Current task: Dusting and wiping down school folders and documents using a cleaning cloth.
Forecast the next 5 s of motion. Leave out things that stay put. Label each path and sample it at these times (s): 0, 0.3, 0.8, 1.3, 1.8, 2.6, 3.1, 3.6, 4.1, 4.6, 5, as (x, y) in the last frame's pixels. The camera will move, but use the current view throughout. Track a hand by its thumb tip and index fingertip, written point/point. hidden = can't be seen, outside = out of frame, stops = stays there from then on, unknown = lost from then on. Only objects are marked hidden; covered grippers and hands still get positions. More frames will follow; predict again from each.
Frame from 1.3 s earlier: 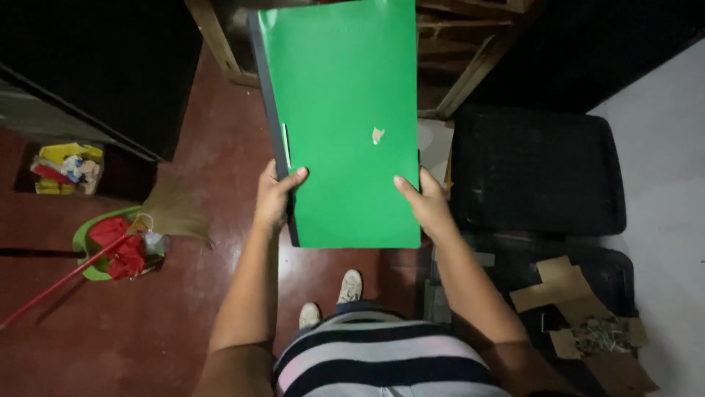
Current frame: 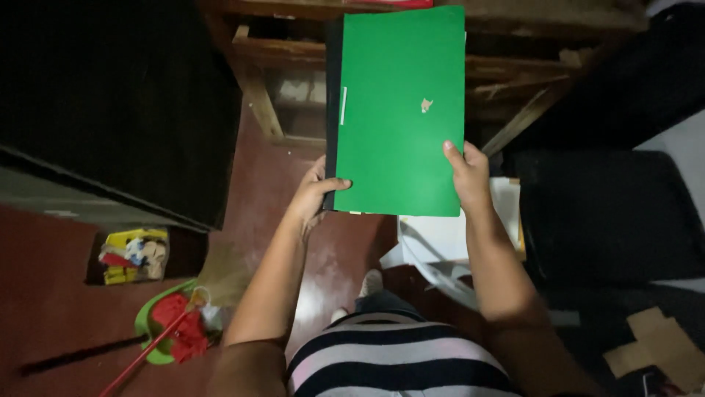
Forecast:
green folder with black spine: (397, 114) (400, 91) outside outside outside outside outside outside outside outside outside
brown cleaning cloth: hidden hidden hidden (421, 42) (439, 21) hidden hidden hidden outside outside (442, 5)
left hand: (347, 186)/(341, 156) (347, 161)/(346, 123) (343, 75)/(344, 36) outside outside outside outside outside outside outside outside
right hand: (447, 143)/(446, 148) (452, 109)/(449, 117) (447, 29)/(446, 41) outside (439, 21)/(453, 7) (386, 33)/outside outside outside outside outside outside

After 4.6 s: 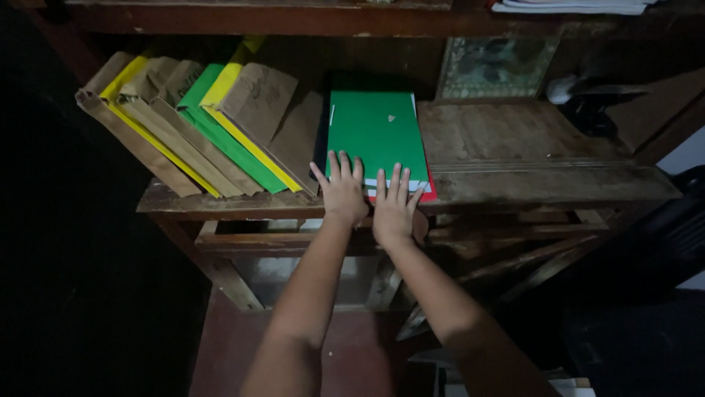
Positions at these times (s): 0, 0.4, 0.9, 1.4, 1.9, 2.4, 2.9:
green folder with black spine: (372, 127) (370, 126) (356, 173) (356, 173) (356, 173) hidden hidden
brown cleaning cloth: (416, 225) (422, 233) (414, 253) (458, 340) (493, 386) outside outside
left hand: (357, 199)/(355, 160) (359, 213)/(347, 171) (365, 251)/(365, 208) (401, 342)/(410, 297) (406, 380)/(388, 338) outside/(393, 364) outside/(381, 361)
right hand: (386, 198)/(380, 169) (395, 227)/(390, 181) (421, 267)/(413, 217) (466, 357)/(453, 297) outside/(495, 354) outside/(510, 374) outside/(493, 396)

